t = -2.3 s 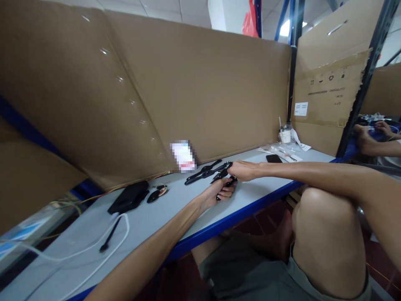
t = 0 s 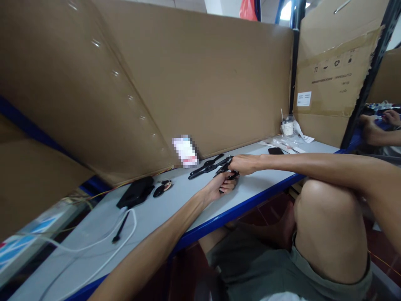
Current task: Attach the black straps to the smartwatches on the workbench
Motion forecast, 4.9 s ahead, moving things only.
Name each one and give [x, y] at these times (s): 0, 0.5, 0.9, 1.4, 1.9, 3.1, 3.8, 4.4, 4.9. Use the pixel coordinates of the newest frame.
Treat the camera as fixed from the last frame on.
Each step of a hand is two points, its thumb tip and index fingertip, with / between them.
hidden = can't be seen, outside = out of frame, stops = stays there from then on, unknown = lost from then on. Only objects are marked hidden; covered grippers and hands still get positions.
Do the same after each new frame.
left hand: [236, 175]/[233, 176] [236, 175]/[231, 177] [237, 176]/[230, 178] [238, 180]/[229, 179] [238, 182]/[228, 178] [238, 182]/[227, 179] [241, 181]/[230, 181] [242, 174]/[238, 180] [238, 178]/[234, 185]
right hand: [239, 171]/[236, 174] [239, 168]/[238, 174] [239, 170]/[240, 170] [240, 171]/[239, 171] [236, 169]/[241, 172] [242, 165]/[238, 164] [246, 176]/[243, 167] [244, 175]/[242, 167] [242, 179]/[246, 169]

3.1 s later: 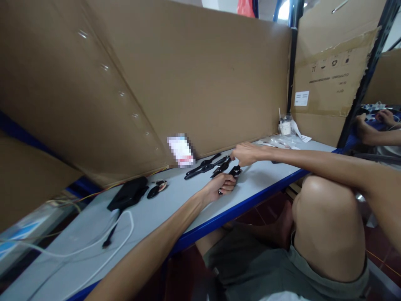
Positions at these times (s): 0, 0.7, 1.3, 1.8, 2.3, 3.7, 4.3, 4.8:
left hand: [236, 182]/[225, 178] [240, 181]/[228, 180] [241, 174]/[237, 180] [237, 178]/[232, 185] [229, 176]/[218, 179] unknown
right hand: [240, 164]/[236, 163] [244, 176]/[241, 166] [243, 174]/[240, 167] [240, 179]/[245, 169] [233, 178]/[235, 172] [238, 167]/[235, 168] [243, 174]/[237, 170] [240, 176]/[237, 171]

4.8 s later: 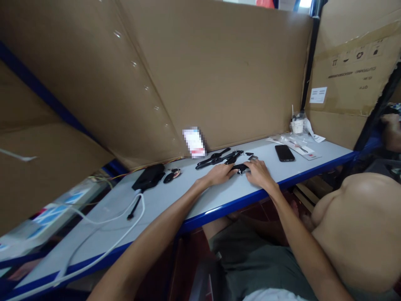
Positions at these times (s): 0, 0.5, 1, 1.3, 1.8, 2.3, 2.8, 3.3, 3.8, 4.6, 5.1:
left hand: [236, 171]/[233, 171] [236, 170]/[228, 175] [239, 169]/[229, 175] [240, 168]/[230, 176] [237, 166]/[230, 175] [238, 167]/[231, 174] [240, 169]/[231, 175] [238, 172]/[232, 176] [239, 171]/[231, 177] [246, 172]/[233, 180] [245, 174]/[235, 181]
right hand: [247, 172]/[244, 167] [240, 174]/[243, 167] [238, 171]/[243, 166] [236, 172]/[243, 166] [236, 170]/[243, 164] [238, 171]/[244, 165] [237, 173]/[244, 164] [241, 174]/[244, 164] [249, 172]/[248, 162] [241, 175]/[249, 168] [241, 177]/[251, 169]

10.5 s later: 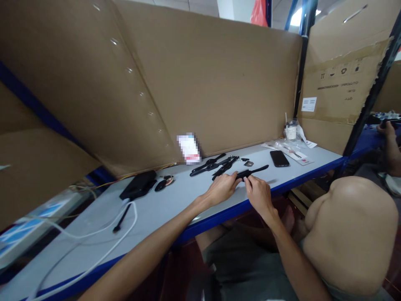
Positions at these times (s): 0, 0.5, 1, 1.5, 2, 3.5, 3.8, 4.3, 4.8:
black smartwatch with strap: [245, 174] [248, 172] [249, 175] [244, 177] [245, 180] [249, 156] stops
black smartwatch with strap: [226, 166] [226, 166] [226, 166] [226, 166] [226, 166] [226, 166] [226, 166] [226, 164] [199, 156]
right hand: [245, 179]/[244, 186] [248, 174]/[245, 182] [248, 178]/[250, 181] [262, 167]/[258, 177] [255, 180]/[253, 178] [267, 168]/[266, 164] [267, 169]/[264, 167] [266, 169]/[263, 169] [262, 171]/[259, 173]

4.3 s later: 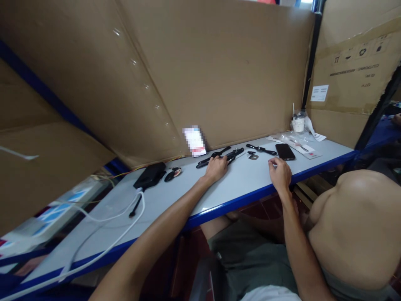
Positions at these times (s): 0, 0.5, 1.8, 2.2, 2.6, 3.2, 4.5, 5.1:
black smartwatch with strap: [230, 156] [204, 148] [222, 153] [223, 154] [224, 153] [228, 155] stops
small square watch cover: [253, 157] [253, 157] [249, 158] [252, 157] [251, 159] [244, 155] stops
left hand: [228, 162]/[227, 163] [210, 149]/[208, 152] [229, 157]/[226, 159] [229, 156]/[227, 159] [225, 151]/[230, 158] [231, 153]/[230, 160] stops
right hand: [271, 162]/[268, 163] [267, 165]/[264, 166] [250, 159]/[246, 161] [259, 156]/[257, 154] [251, 161]/[254, 157] [246, 156]/[250, 156] [247, 153]/[249, 154] [245, 155]/[247, 151]

